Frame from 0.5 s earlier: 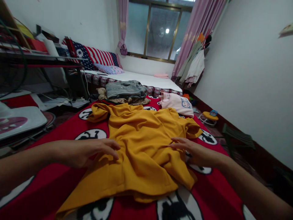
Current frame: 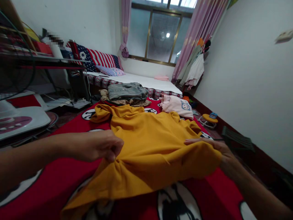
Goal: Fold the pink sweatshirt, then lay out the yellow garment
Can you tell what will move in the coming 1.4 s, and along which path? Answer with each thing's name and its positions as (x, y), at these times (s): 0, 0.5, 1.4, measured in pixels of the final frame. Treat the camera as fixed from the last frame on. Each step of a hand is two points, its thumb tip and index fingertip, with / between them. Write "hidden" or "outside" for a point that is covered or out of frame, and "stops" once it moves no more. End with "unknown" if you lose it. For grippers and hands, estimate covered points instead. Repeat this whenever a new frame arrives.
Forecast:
yellow garment: (146, 150) (145, 158) (149, 146)
left hand: (111, 160)/(112, 164) (133, 124)/(135, 119) (140, 105)/(137, 95)
right hand: (195, 151)/(186, 147) (179, 133)/(178, 125) (177, 113)/(186, 109)

